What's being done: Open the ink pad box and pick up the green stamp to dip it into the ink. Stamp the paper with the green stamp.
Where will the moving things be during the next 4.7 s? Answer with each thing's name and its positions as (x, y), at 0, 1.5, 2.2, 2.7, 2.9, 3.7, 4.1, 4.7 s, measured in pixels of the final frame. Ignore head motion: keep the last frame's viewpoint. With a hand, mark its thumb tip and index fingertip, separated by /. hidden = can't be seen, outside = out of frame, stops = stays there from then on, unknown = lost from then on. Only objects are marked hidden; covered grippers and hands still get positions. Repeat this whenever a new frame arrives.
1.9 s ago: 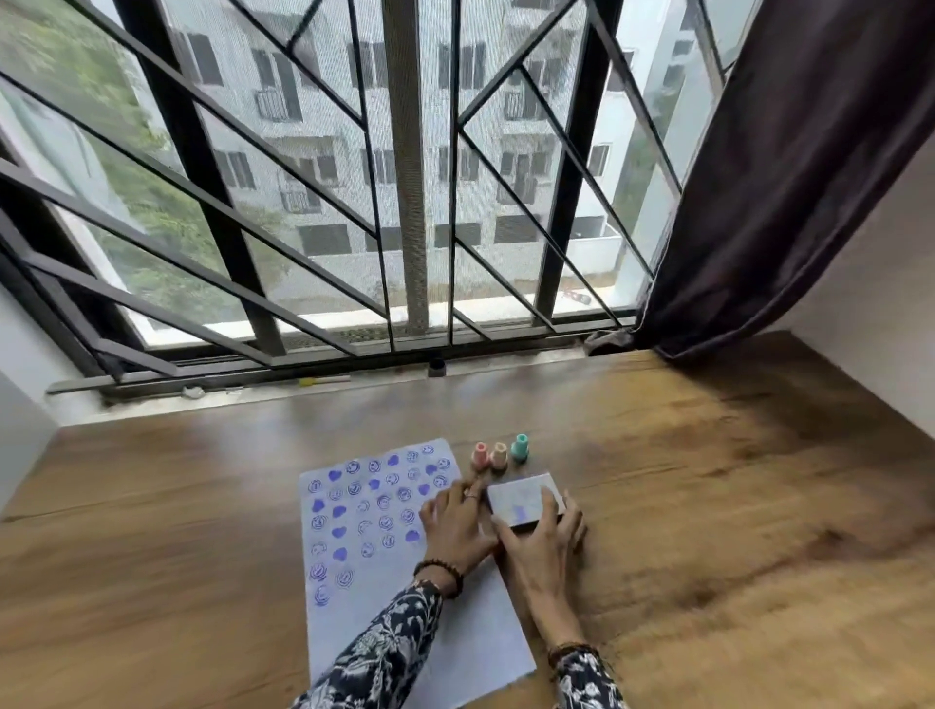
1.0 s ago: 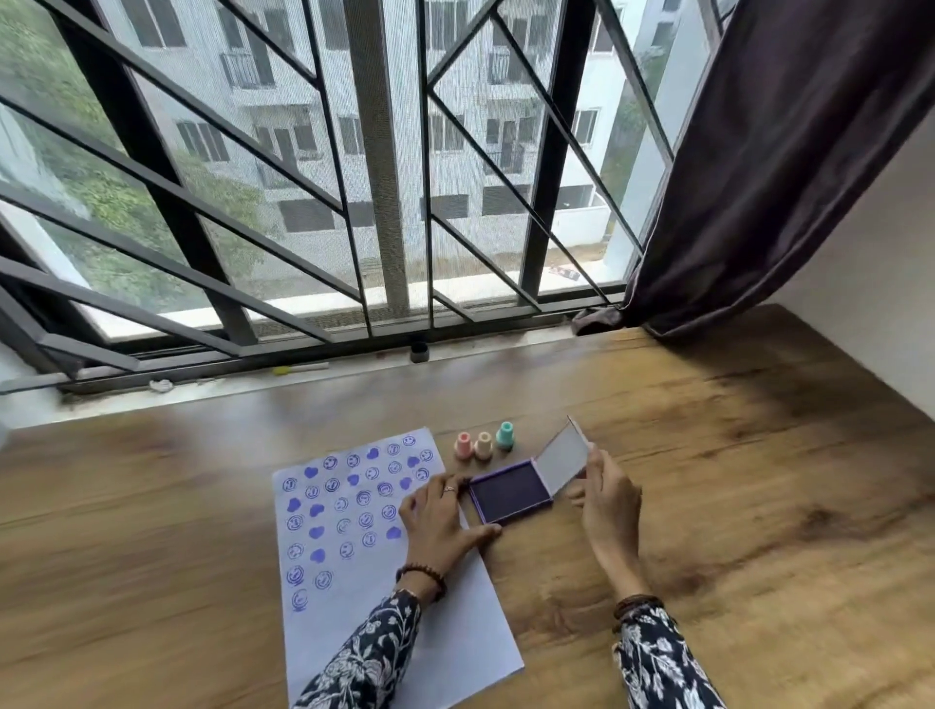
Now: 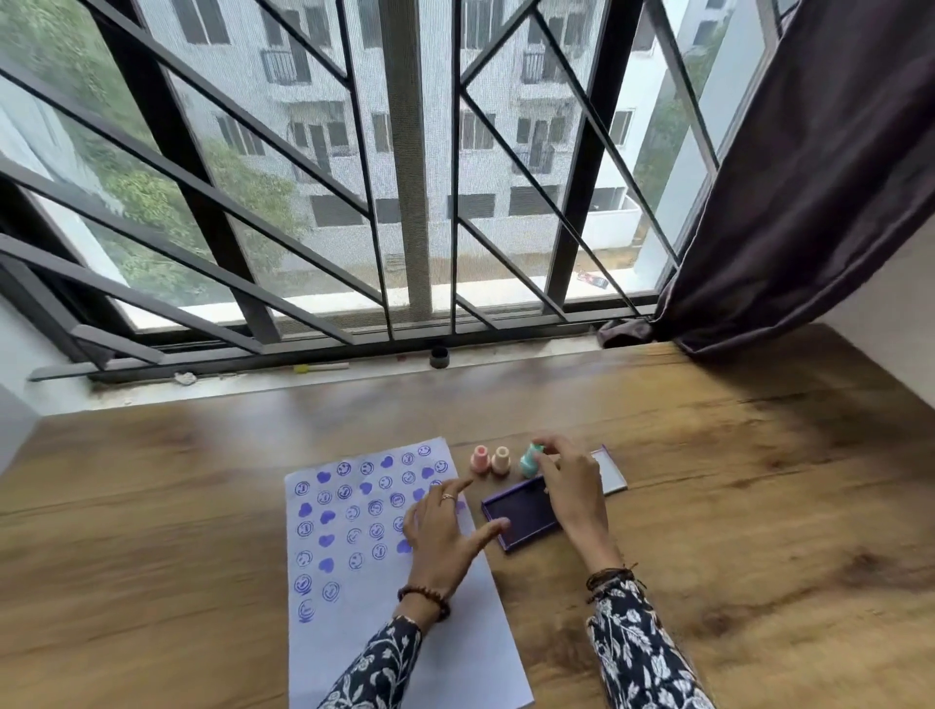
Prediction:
green stamp: (530, 459) (533, 510) (538, 516) (533, 510) (534, 507) (358, 595) (359, 590) (363, 574)
green stamp cap with yellow sticker: hidden (469, 514) (483, 522) (483, 524) (475, 526) (312, 560) stops
left hand: (507, 517)/(473, 478) (475, 521)/(472, 506) (489, 532)/(487, 510) (489, 531)/(487, 513) (480, 537)/(481, 520) (316, 570)/(312, 554) stops
right hand: (538, 452)/(533, 440) (543, 512)/(535, 499) (529, 533)/(532, 513) (538, 504)/(536, 499) (532, 516)/(540, 509) (336, 618)/(347, 593) (342, 626)/(347, 598) (362, 567)/(365, 558)

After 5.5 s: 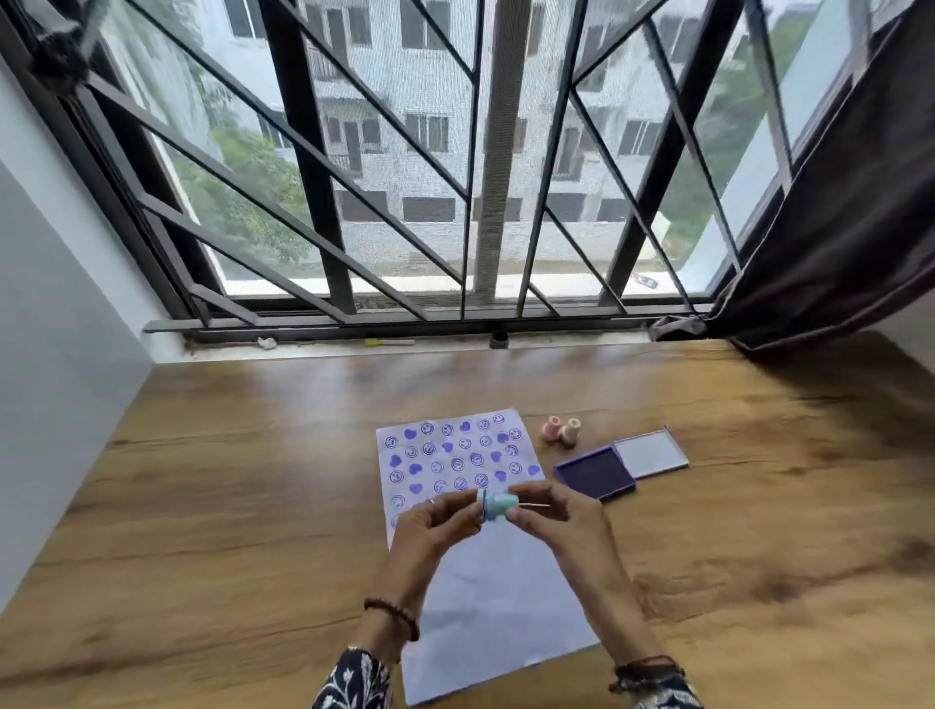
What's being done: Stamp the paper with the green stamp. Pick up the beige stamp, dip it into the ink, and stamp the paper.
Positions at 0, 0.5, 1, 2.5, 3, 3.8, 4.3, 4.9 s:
green stamp: (501, 504) (544, 490) (593, 429) (604, 414) stops
beige stamp: (570, 431) (570, 431) (570, 431) (600, 418) (590, 438) (588, 448) (603, 465) (602, 467)
green stamp cap with yellow sticker: (481, 504) (529, 491) (583, 430) hidden hidden hidden hidden hidden
beige stamp cap with orange sticker: hidden hidden hidden (585, 417) (578, 438) (576, 447) (550, 457) (564, 483)
left hand: (480, 514)/(485, 501) (529, 505)/(534, 489) (545, 471)/(541, 441) (586, 433)/(581, 411) (591, 451)/(579, 435) (589, 457)/(585, 432) (561, 469)/(558, 444) (570, 486)/(569, 467)
right hand: (504, 513)/(507, 493) (550, 496)/(551, 477) (598, 428)/(601, 421) (600, 416)/(591, 414) (600, 427)/(588, 448) (594, 433)/(573, 453) (610, 461)/(607, 470) (594, 461)/(597, 457)

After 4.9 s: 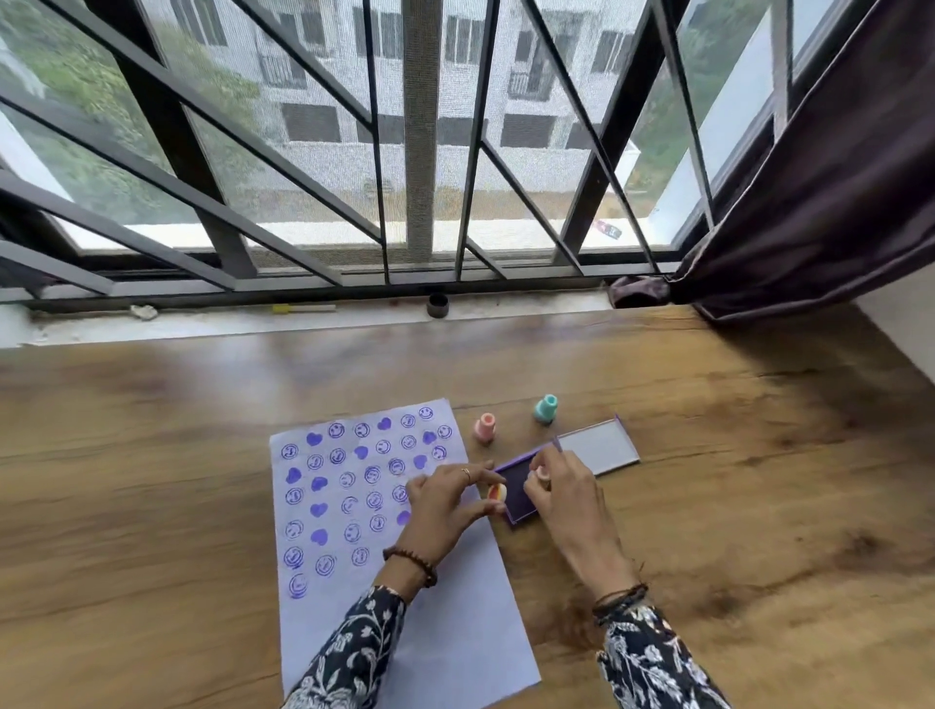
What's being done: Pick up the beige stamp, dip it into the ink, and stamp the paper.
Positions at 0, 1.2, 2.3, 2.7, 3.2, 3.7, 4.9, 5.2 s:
beige stamp: (542, 475) (412, 559) (435, 506) (431, 535) (527, 477) hidden (402, 524) (405, 542)
beige stamp cap with orange sticker: (497, 496) (334, 528) (341, 502) (388, 532) (503, 529) (508, 525) (365, 509) (361, 513)
left hand: (504, 500)/(504, 475) (344, 544)/(343, 517) (343, 513)/(348, 492) (381, 533)/(394, 531) (505, 547)/(500, 476) (506, 537)/(508, 461) (372, 519)/(368, 505) (370, 520)/(365, 506)
right hand: (533, 467)/(537, 462) (414, 551)/(409, 554) (433, 506)/(435, 496) (431, 539)/(435, 525) (524, 473)/(528, 478) (515, 468)/(511, 471) (416, 522)/(408, 520) (409, 545)/(401, 528)

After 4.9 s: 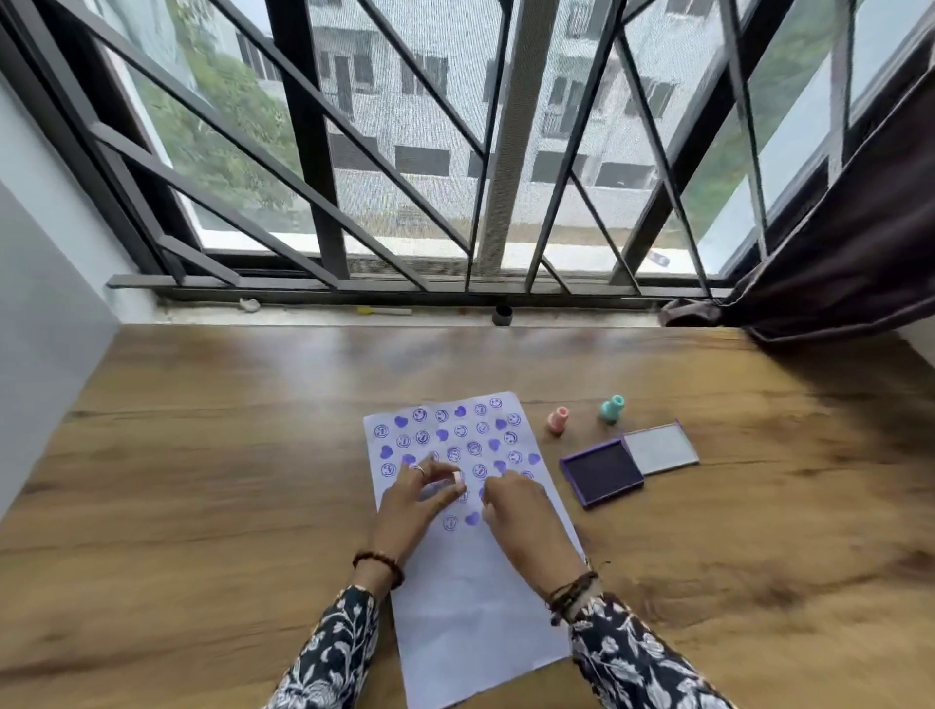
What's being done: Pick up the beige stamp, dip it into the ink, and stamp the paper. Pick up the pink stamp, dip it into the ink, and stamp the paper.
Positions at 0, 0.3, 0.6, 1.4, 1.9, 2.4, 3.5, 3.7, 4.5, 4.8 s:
beige stamp: (485, 497) (488, 512) (529, 475) (560, 468) (590, 413) hidden (589, 415) stops
pink stamp: (557, 420) (557, 420) (557, 420) (557, 420) (557, 420) (560, 420) (605, 454) (613, 472) (588, 480) (591, 476)
beige stamp cap with orange sticker: (459, 478) (457, 479) (469, 479) (546, 469) hidden hidden hidden hidden hidden hidden
pink stamp cap: hidden hidden hidden hidden hidden hidden (550, 448) (554, 466) (575, 491) (529, 462)
left hand: (465, 487)/(462, 474) (463, 487)/(461, 473) (473, 486)/(474, 478) (551, 482)/(550, 471) (540, 442)/(529, 415) (550, 434)/(538, 408) (552, 465)/(555, 438) (556, 475)/(558, 457) (573, 502)/(573, 483) (532, 470)/(530, 451)
right hand: (500, 495)/(491, 494) (494, 514)/(485, 500) (526, 479)/(523, 467) (564, 474)/(563, 461) (596, 402)/(587, 398) (569, 411)/(556, 400) (612, 451)/(602, 456) (607, 469)/(609, 469) (590, 462)/(587, 463) (598, 467)/(594, 459)

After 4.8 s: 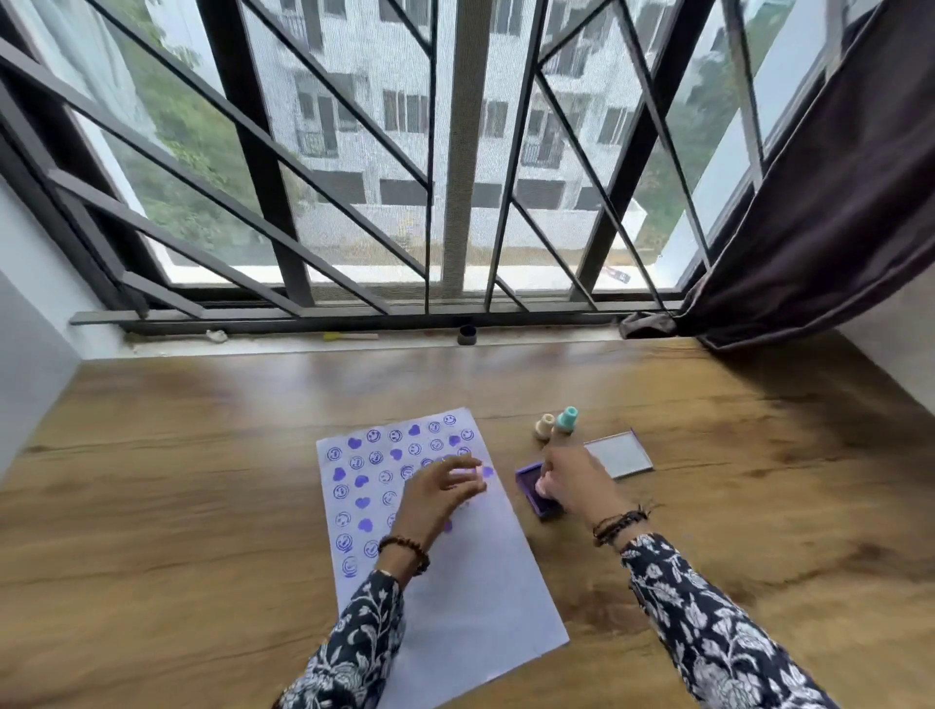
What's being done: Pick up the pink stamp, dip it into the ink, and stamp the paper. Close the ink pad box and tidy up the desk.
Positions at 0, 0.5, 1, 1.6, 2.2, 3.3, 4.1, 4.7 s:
purple ink pad box with white lid: (596, 465) (596, 465) (596, 465) (596, 465) (596, 465) (596, 465) (597, 470) (561, 482)
pink stamp: (545, 485) (469, 522) (477, 515) (488, 506) (499, 495) (511, 430) stops
pink stamp cap: (481, 474) (431, 493) (432, 493) (443, 503) (483, 498) hidden hidden hidden
left hand: (483, 482)/(481, 463) (437, 500)/(434, 489) (434, 499)/(432, 486) (446, 514)/(447, 497) (490, 501)/(491, 503) (518, 465)/(499, 445) (546, 514)/(516, 463) (540, 516)/(517, 465)
right hand: (550, 476)/(549, 468) (468, 512)/(471, 508) (469, 500)/(463, 501) (482, 509)/(482, 494) (496, 499)/(501, 483) (560, 424)/(554, 417) (646, 447)/(650, 440) (538, 497)/(555, 464)

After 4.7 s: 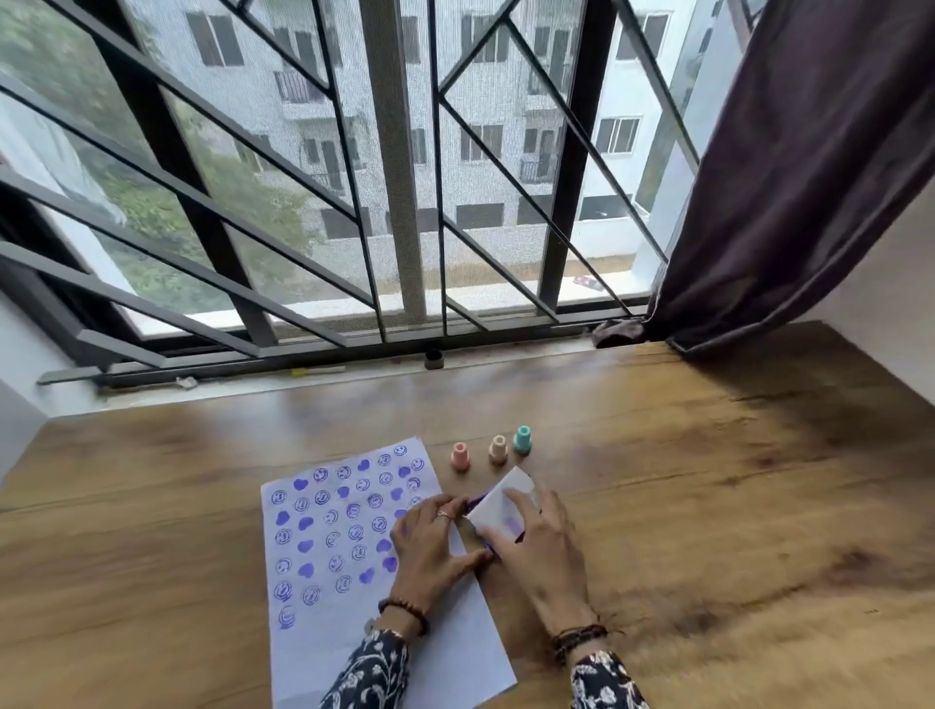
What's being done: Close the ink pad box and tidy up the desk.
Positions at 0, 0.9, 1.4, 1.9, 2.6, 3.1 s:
purple ink pad box with white lid: (503, 509) (510, 509) (508, 505) (513, 507) (522, 519) (519, 518)
left hand: (490, 546)/(468, 492) (489, 538)/(469, 494) (491, 542)/(467, 494) (497, 540)/(472, 491) (455, 564)/(431, 510) (411, 632)/(372, 553)
right hand: (484, 526)/(504, 489) (490, 538)/(524, 491) (491, 533)/(517, 485) (513, 521)/(535, 478) (535, 551)/(532, 530) (431, 629)/(446, 566)

